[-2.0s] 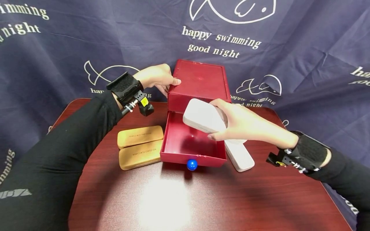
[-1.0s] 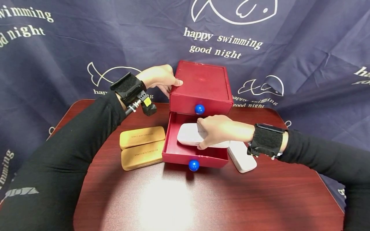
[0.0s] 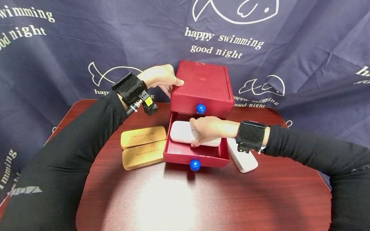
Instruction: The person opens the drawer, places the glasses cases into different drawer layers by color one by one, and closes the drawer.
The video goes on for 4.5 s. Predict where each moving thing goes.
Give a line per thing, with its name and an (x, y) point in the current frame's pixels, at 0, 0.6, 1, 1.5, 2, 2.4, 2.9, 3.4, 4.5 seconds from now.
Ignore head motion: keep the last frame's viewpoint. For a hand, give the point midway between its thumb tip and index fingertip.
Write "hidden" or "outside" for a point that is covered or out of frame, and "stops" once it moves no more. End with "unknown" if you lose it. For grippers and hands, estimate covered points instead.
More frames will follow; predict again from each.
right hand: (192, 139) (192, 139) (191, 139) (192, 139) (198, 137) (215, 129) (234, 128) (234, 142) (237, 154)

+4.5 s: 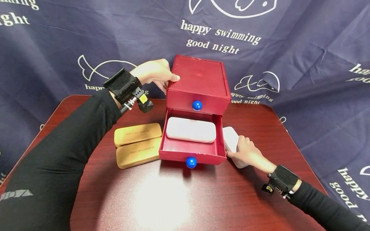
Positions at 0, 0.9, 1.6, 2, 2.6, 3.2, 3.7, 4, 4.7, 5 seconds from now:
white glasses case: (236, 147) (239, 143) (244, 133) (257, 115) (237, 114) (219, 135) (219, 137) (218, 138) (211, 141) (207, 141)
right hand: (234, 150) (235, 145) (240, 134) (255, 113) (234, 112) (218, 136) (216, 142) (214, 142) (211, 147) (207, 148)

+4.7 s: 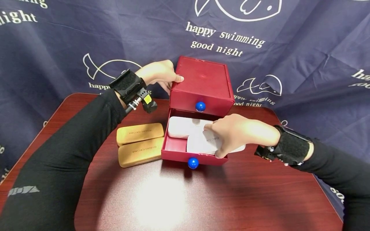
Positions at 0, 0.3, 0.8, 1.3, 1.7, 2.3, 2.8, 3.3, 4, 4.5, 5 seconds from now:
white glasses case: (216, 141) (212, 140) (212, 139) (209, 137) (204, 139) (198, 139) (196, 138) stops
right hand: (213, 147) (209, 148) (212, 147) (207, 143) (202, 142) (195, 141) stops

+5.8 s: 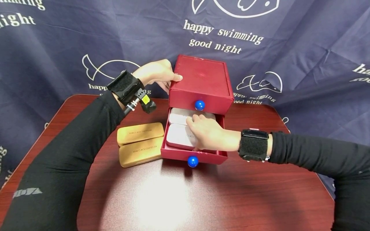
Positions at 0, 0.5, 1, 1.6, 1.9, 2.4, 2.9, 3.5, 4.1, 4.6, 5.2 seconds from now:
red drawer with blue knob: (194, 149) (194, 149) (194, 149) (194, 149) (194, 149) (194, 148) (194, 147) (195, 143) (195, 131) (195, 122) (196, 119)
right hand: (190, 139) (191, 139) (183, 135) (175, 164) (183, 170) (187, 163) (185, 161) (185, 156) (184, 141) (185, 129) (187, 122)

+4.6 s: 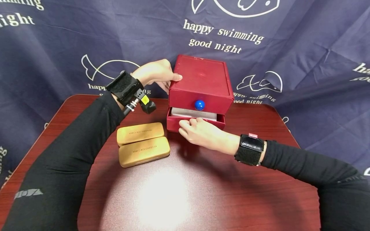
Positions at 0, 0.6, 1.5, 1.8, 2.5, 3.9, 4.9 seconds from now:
right hand: (185, 129) (187, 123) (186, 121) (187, 121) (186, 137) (183, 131) (183, 134)

